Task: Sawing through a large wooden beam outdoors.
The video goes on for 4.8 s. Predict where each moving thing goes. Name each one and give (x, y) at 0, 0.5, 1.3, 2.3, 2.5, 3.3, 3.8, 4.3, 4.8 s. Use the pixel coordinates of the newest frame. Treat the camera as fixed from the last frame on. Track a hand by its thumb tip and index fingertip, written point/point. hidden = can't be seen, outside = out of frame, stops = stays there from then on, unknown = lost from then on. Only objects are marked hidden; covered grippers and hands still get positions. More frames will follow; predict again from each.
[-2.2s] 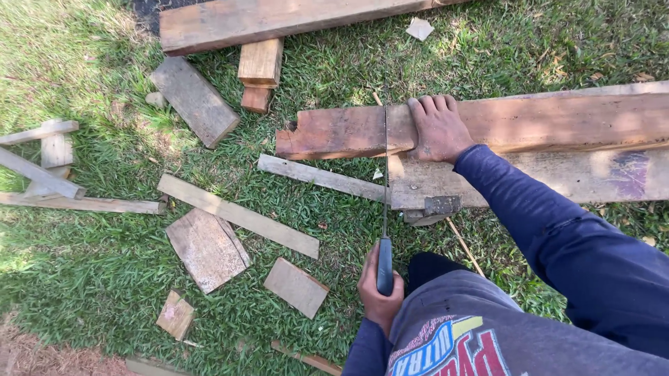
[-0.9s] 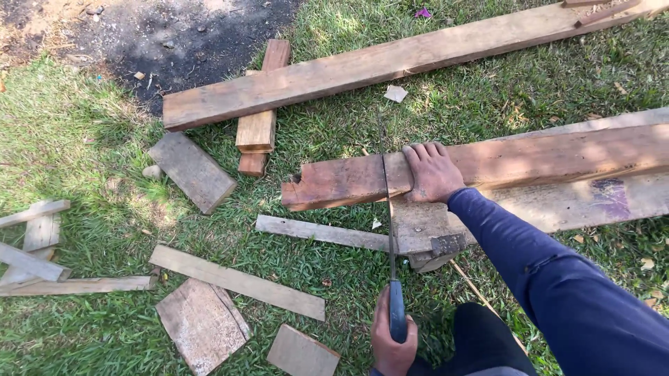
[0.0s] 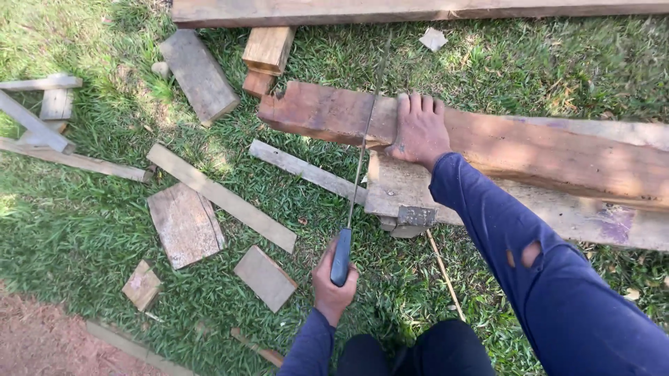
hand saw with dark handle: (354, 190) (347, 227) (364, 173) (365, 173) (374, 138) (375, 128) (373, 128) (368, 169) (362, 160)
reddish wooden beam with notched end: (473, 141) (478, 146) (486, 140) (475, 137) (478, 135) (484, 141) (489, 150) (480, 131) (470, 125)
left hand: (350, 266)/(337, 236) (347, 270)/(338, 237) (353, 267)/(339, 229) (348, 251)/(344, 217) (360, 216)/(355, 182) (363, 210)/(356, 178) (362, 215)/(354, 182) (378, 227)/(360, 193) (369, 212)/(354, 183)
right hand: (393, 147)/(405, 97) (390, 155)/(411, 103) (405, 101)/(419, 102) (406, 98)/(417, 109) (408, 97)/(420, 105) (407, 108)/(423, 109) (472, 174)/(492, 119) (470, 154)/(469, 105) (458, 157)/(461, 99)

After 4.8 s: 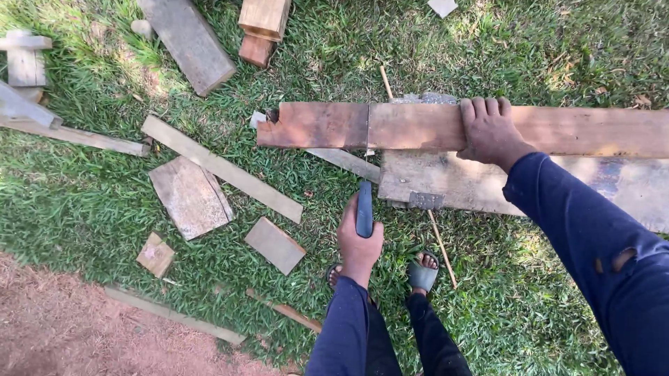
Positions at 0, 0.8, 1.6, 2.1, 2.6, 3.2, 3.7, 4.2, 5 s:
hand saw with dark handle: (367, 170) (369, 136) (374, 143) (369, 197) (370, 148) (365, 205) (368, 156) (369, 178) (372, 143)
reddish wooden beam with notched end: (473, 128) (470, 131) (472, 141) (463, 133) (465, 143) (473, 133) (470, 135) stops
left hand: (374, 222)/(359, 194) (372, 225)/(358, 194) (373, 226)/(361, 195) (369, 284)/(358, 252) (369, 228)/(360, 199) (363, 289)/(352, 261) (377, 245)/(360, 232) (376, 261)/(369, 267) (378, 224)/(370, 229)
right hand: (458, 159)/(465, 102) (414, 101)/(435, 110) (414, 104)/(424, 105) (404, 101)/(422, 108) (402, 105)/(417, 111) (400, 101)/(416, 105) (403, 102)/(418, 106) (406, 99)/(418, 103) (403, 103)/(415, 108)

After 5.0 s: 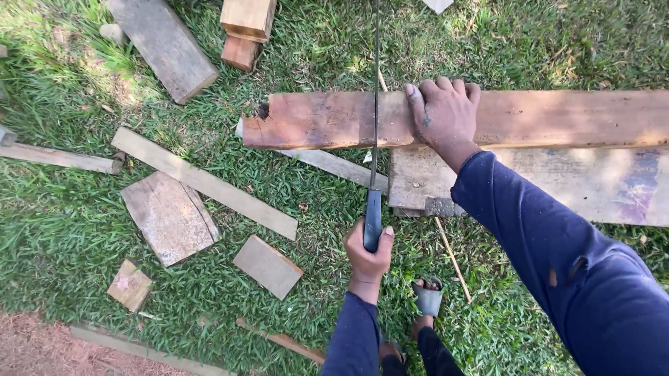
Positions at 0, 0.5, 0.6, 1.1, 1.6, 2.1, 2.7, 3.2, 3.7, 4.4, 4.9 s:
hand saw with dark handle: (376, 136) (375, 184) (371, 216) (377, 130) (374, 148) (373, 197) (378, 126) (374, 147) (373, 196) (374, 132) (375, 123)
left hand: (388, 226)/(378, 233) (392, 279)/(385, 280) (384, 309)/(378, 306) (393, 219)/(383, 225) (388, 238)/(381, 245) (387, 296)/(379, 291) (393, 212)/(385, 217) (392, 237)/(385, 246) (391, 295)/(382, 290) (389, 228)/(384, 232) (391, 213)/(385, 220)

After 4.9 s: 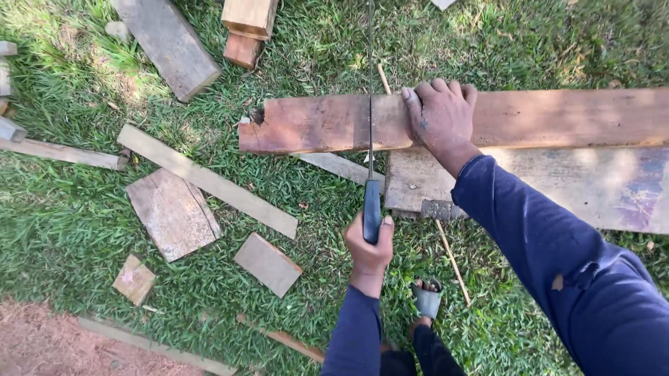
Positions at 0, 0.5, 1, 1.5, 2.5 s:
hand saw with dark handle: (371, 127) (370, 223) (375, 146) (374, 183) (329, 208)
reddish wooden beam with notched end: (478, 119) (474, 125) (480, 121) (485, 132) (478, 140)
left hand: (387, 217)/(382, 224) (388, 327)/(379, 322) (393, 237)/(387, 243) (406, 293)/(395, 295) (369, 354)/(361, 344)
right hand: (406, 93)/(419, 99) (406, 92)/(419, 100) (411, 94)/(420, 96) (413, 146)/(420, 131) (382, 176)/(398, 140)

